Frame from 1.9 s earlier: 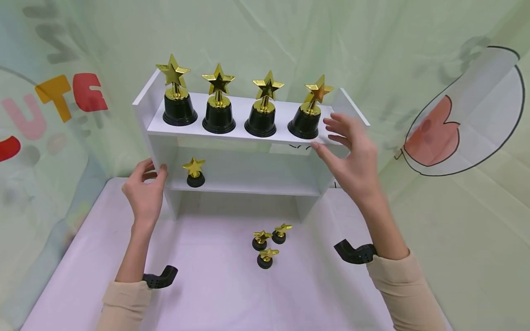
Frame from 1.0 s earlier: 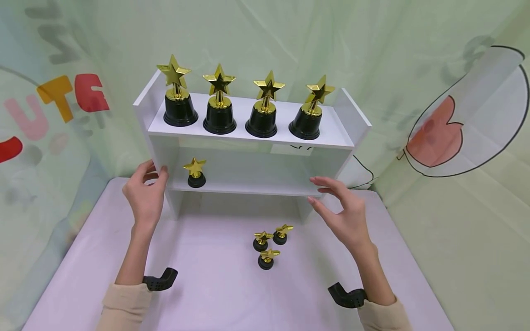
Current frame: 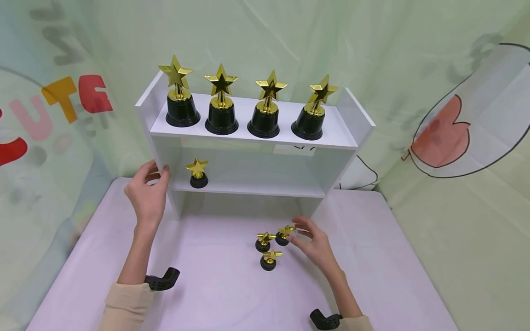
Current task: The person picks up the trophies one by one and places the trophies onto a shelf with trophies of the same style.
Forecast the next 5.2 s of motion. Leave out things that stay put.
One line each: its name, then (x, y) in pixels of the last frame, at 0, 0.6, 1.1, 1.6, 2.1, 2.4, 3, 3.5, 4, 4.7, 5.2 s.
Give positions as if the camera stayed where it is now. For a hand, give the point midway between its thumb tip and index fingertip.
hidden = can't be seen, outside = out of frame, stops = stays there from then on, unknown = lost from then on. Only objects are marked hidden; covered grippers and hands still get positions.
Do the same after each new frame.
small gold star trophy with black base: (284, 235) (284, 235) (284, 235) (285, 236) (285, 236) (284, 236) (287, 236) (286, 231) (278, 224) (256, 204) (242, 186)
right hand: (303, 228) (295, 232) (296, 235) (299, 237) (299, 236) (297, 236) (301, 236) (299, 230) (292, 224) (272, 203) (256, 185)

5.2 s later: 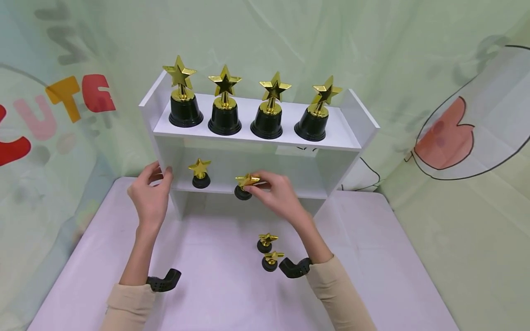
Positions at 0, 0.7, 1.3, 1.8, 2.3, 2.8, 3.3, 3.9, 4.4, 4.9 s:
small gold star trophy with black base: (244, 187) (236, 179) stops
right hand: (258, 186) (249, 177) (248, 173) (255, 177) (264, 192) (271, 221) (277, 247) (279, 259) stops

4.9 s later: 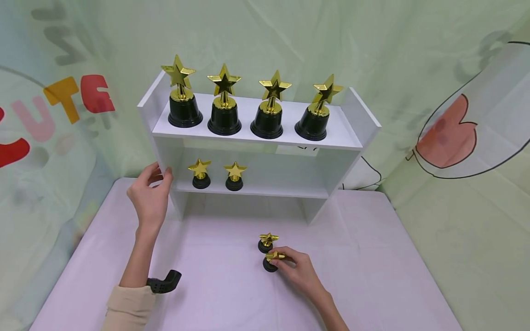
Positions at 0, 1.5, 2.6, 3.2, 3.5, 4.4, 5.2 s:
small gold star trophy with black base: (272, 261) (265, 247) (266, 192) (265, 181) stops
right hand: (283, 259) (277, 243) (279, 187) (276, 175) (276, 174) (289, 179) (296, 208)

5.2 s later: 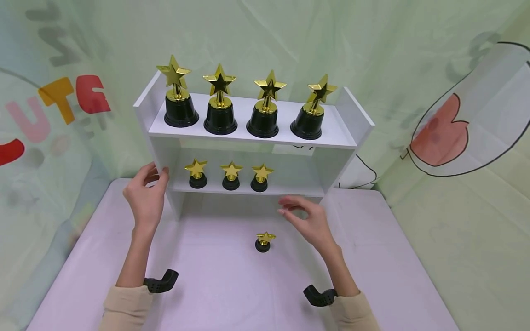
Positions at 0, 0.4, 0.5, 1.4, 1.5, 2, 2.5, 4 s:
right hand: (292, 207) (289, 224) (288, 227) (276, 237) (275, 237) (277, 237) (283, 236) unknown

